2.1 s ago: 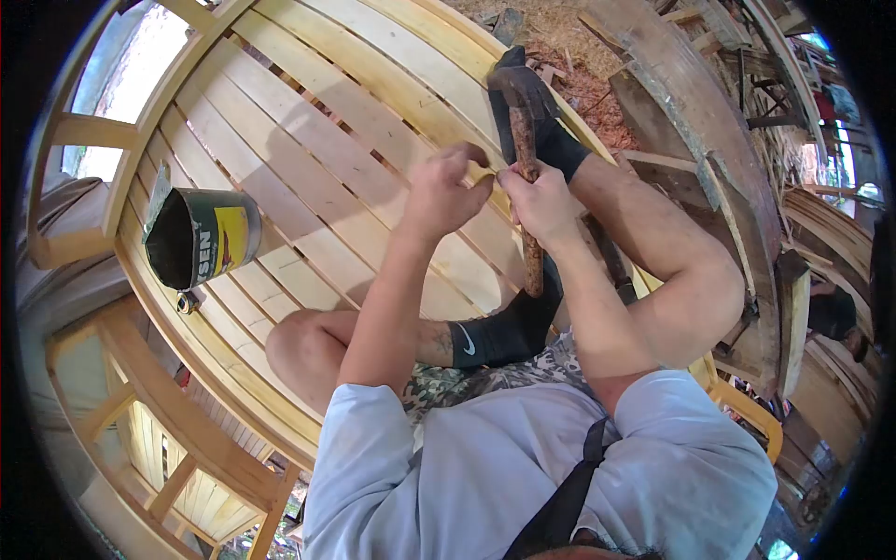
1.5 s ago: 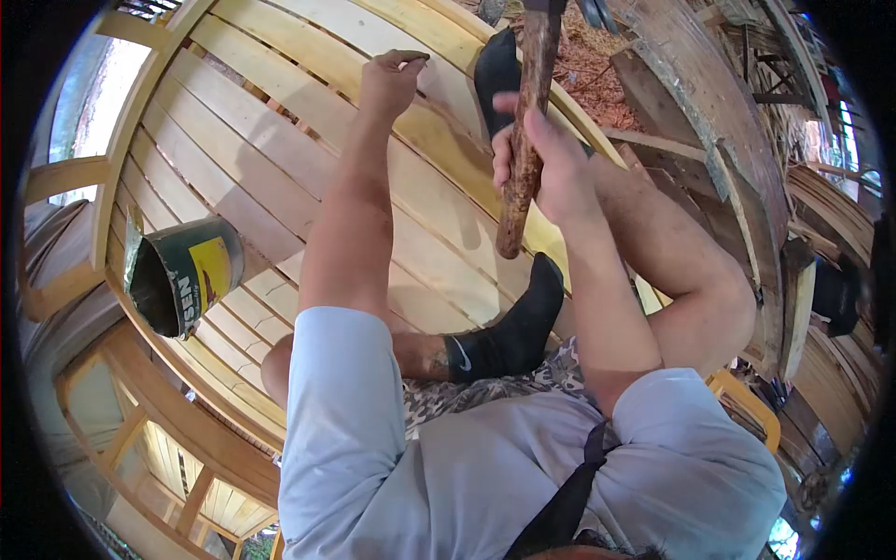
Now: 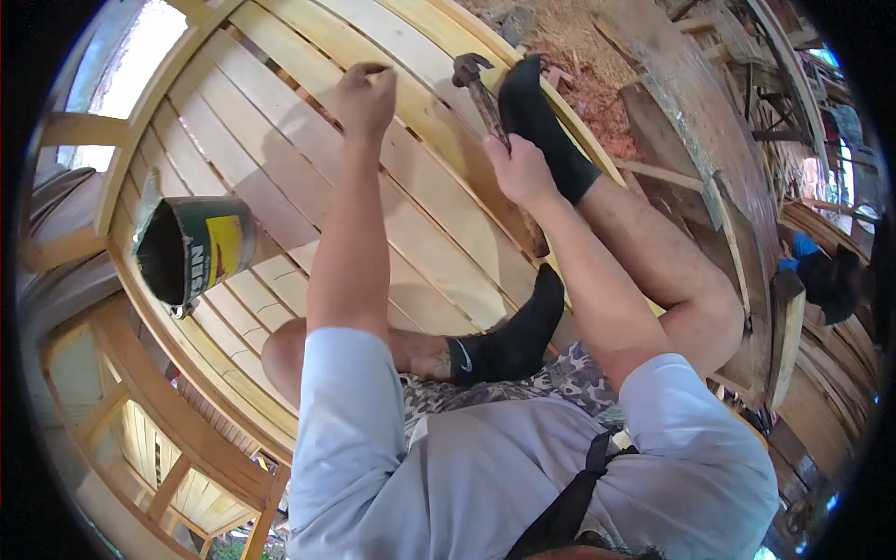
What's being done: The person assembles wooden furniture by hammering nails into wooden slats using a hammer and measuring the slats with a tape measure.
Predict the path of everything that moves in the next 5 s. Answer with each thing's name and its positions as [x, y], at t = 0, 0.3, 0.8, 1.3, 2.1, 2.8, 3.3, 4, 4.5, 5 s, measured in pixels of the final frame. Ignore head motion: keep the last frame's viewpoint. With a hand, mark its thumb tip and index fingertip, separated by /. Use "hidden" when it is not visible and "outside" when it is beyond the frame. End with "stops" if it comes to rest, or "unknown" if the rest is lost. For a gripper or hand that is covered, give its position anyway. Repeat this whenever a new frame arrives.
claw hammer with wooden handle: [496, 136] [492, 135] [467, 273] [491, 268] [541, 240] [514, 259] [489, 297] stops
black and yellow paint can: [196, 248] [196, 248] [196, 248] [190, 240] [185, 197] stops
yellow and black tape measure: [181, 309] [181, 309] [181, 309] [181, 309] [176, 301] [216, 285] [242, 320] [327, 443] stops
left hand: [382, 73]/[385, 69] [181, 195]/[193, 188] [151, 242]/[150, 235] [163, 299]/[187, 265] [179, 293]/[176, 301] [195, 276]/[220, 274] [231, 310]/[242, 311] [318, 429]/[328, 440] stops
right hand: [491, 138]/[500, 148] [483, 152]/[494, 154] [478, 286]/[492, 264] [511, 280]/[512, 256] [561, 247]/[557, 233] [521, 256]/[517, 239] [410, 251]/[419, 195] [498, 109]/[494, 90] [452, 170]/[435, 142] [396, 254]/[372, 226]

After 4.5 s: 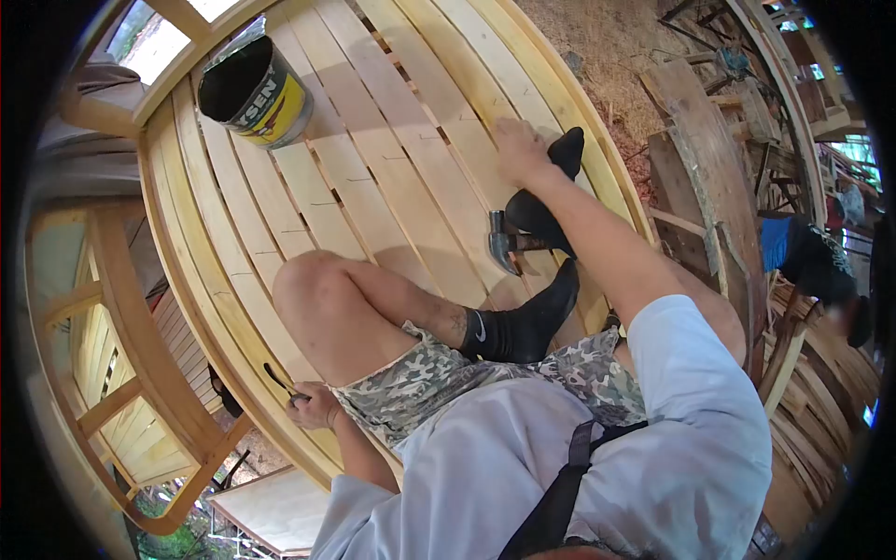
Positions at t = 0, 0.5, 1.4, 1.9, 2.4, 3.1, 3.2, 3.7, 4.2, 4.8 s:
yellow and black tape measure: [300, 400] [298, 403] [340, 430] [335, 431] [256, 313] [295, 264] [276, 275] [239, 342] [457, 518] [449, 529]
left hand: [295, 385]/[299, 398] [296, 385]/[300, 397] [349, 423]/[348, 430] [340, 419]/[331, 421] [279, 274]/[278, 272] [336, 249]/[316, 252] [311, 251]/[293, 256] [253, 317]/[252, 326] [437, 509]/[448, 506] [441, 523]/[449, 522]
right hand: [506, 155]/[497, 129] [443, 209]/[427, 179] [400, 253]/[421, 204] [400, 251]/[416, 205] [406, 269]/[399, 245] [440, 199]/[447, 197] [469, 162]/[474, 161] [414, 247]/[406, 210] [436, 287]/[389, 244] [449, 259]/[407, 241]

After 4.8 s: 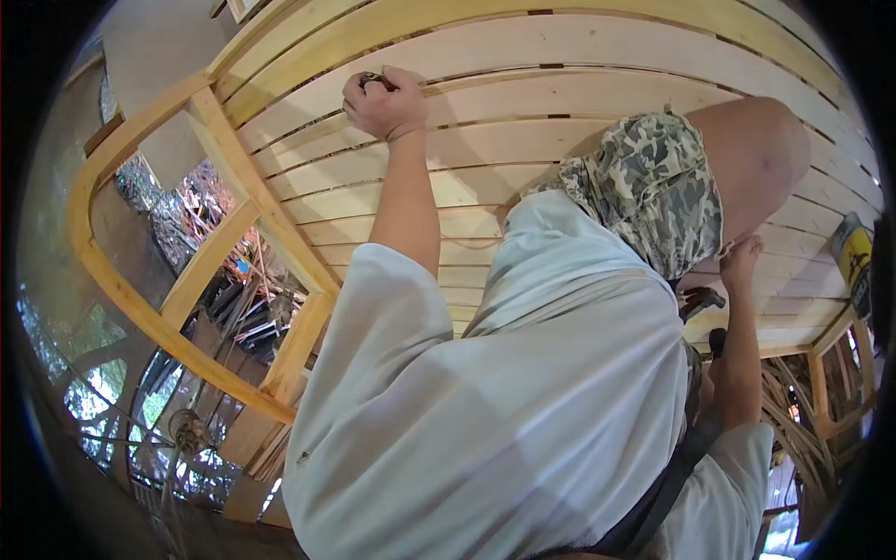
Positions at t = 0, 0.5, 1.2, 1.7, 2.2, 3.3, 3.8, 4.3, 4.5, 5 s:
yellow and black tape measure: [372, 84] [373, 84] [381, 77] [793, 69] [737, 305] [817, 226] [830, 179] [813, 186] [811, 184] [811, 197]
left hand: [385, 70]/[379, 81] [388, 70]/[379, 83] [410, 75]/[392, 77] [800, 92]/[784, 71] [734, 303]/[745, 300] [805, 230]/[810, 215] [822, 177]/[824, 161] [814, 204]/[816, 193] [814, 202]/[813, 194] [806, 206]/[806, 195]
right hand: [724, 244]/[752, 231] [720, 246]/[754, 235] [724, 228]/[760, 239] [740, 230]/[756, 233] [736, 301]/[729, 298] [764, 303]/[760, 300] [744, 310]/[743, 307] [748, 301]/[747, 296] [748, 301]/[746, 297] [745, 291]/[740, 289]

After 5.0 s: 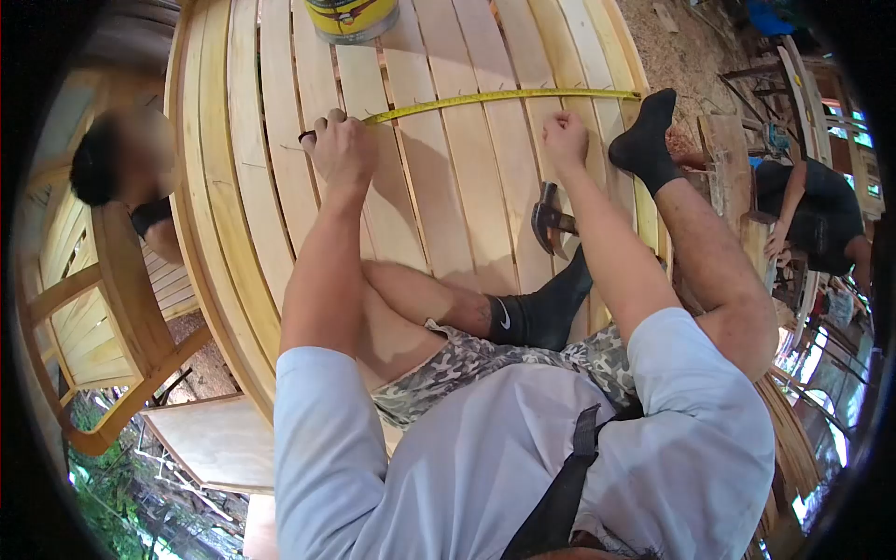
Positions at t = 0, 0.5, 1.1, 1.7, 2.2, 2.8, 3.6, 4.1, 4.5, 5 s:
right hand: [548, 115]/[550, 120] [527, 140]/[535, 135] [561, 156]/[571, 136] [526, 110]/[546, 82] [736, 211]/[745, 222] [766, 274]/[763, 264] [754, 277]/[759, 256] [753, 282]/[758, 258] [645, 260]/[645, 225] [558, 221]/[565, 208]

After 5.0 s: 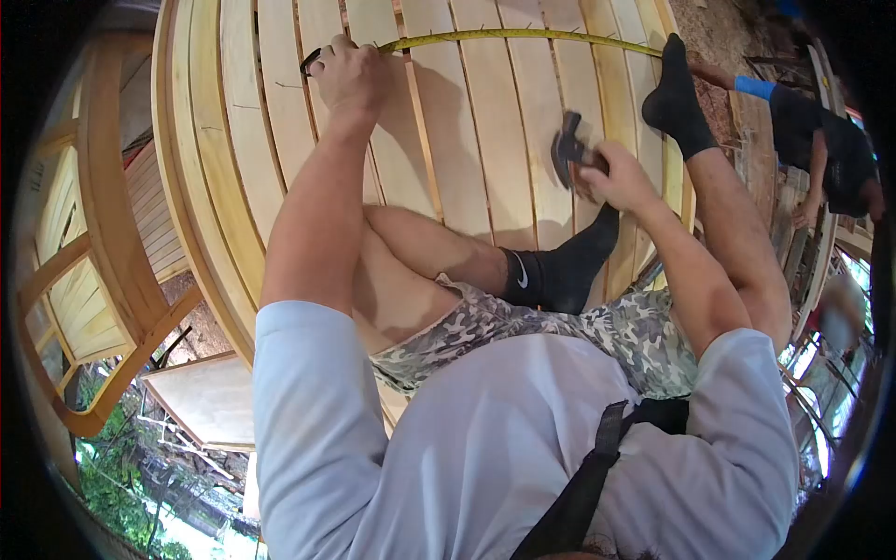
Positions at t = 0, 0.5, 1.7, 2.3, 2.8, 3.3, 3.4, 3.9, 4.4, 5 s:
claw hammer with wooden handle: [608, 168] [530, 131] [521, 134] [502, 133] [477, 166] [453, 189] [454, 191] [461, 190] [482, 178] [524, 136]
right hand: [588, 174]/[596, 161] [510, 79]/[513, 94] [503, 82]/[508, 96] [486, 118]/[477, 110] [450, 157]/[450, 106] [436, 180]/[431, 129] [437, 182]/[430, 133] [441, 179]/[438, 129] [468, 166]/[454, 147] [506, 111]/[509, 120]

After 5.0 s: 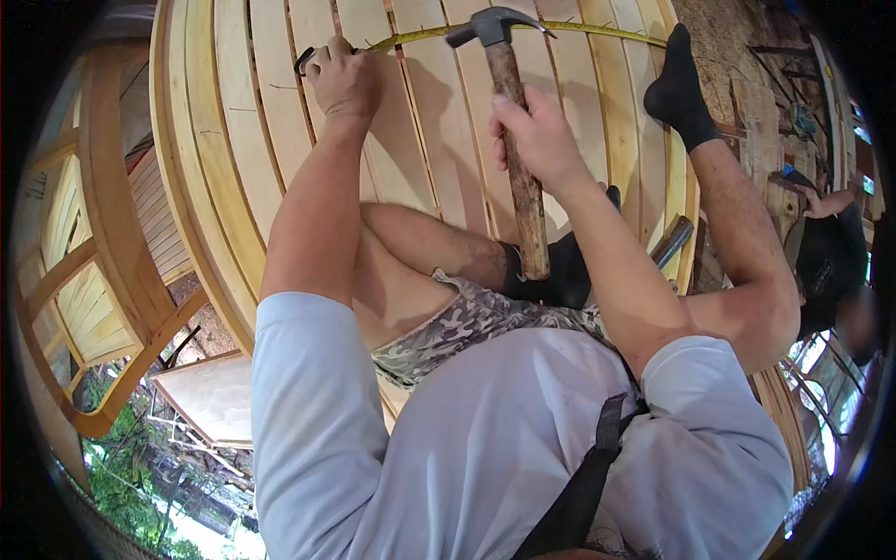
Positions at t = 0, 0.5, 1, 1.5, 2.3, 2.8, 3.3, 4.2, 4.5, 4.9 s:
claw hammer with wooden handle: [515, 129] [515, 145] [519, 147] [522, 145] [518, 138] [516, 148] [551, 168] [604, 143] [586, 114] [552, 88]
yellow and black tape measure: [347, 55] [348, 54] [349, 56] [351, 55] [350, 56] [350, 55] [350, 52] [377, 90] [367, 110] [352, 139]
left hand: [365, 65]/[361, 64] [366, 62]/[361, 64] [368, 62]/[362, 62] [369, 61]/[361, 60] [366, 63]/[360, 62] [366, 62]/[361, 61] [362, 54]/[354, 55] [417, 97]/[389, 86] [414, 125]/[381, 104] [449, 124]/[421, 93]
right hand: [496, 105]/[500, 113] [502, 110]/[494, 115] [504, 109]/[496, 114] [503, 105]/[494, 112] [501, 97]/[492, 103] [506, 126]/[496, 131] [532, 179]/[540, 182] [580, 162]/[583, 153] [572, 144]/[560, 121] [547, 138]/[531, 132]

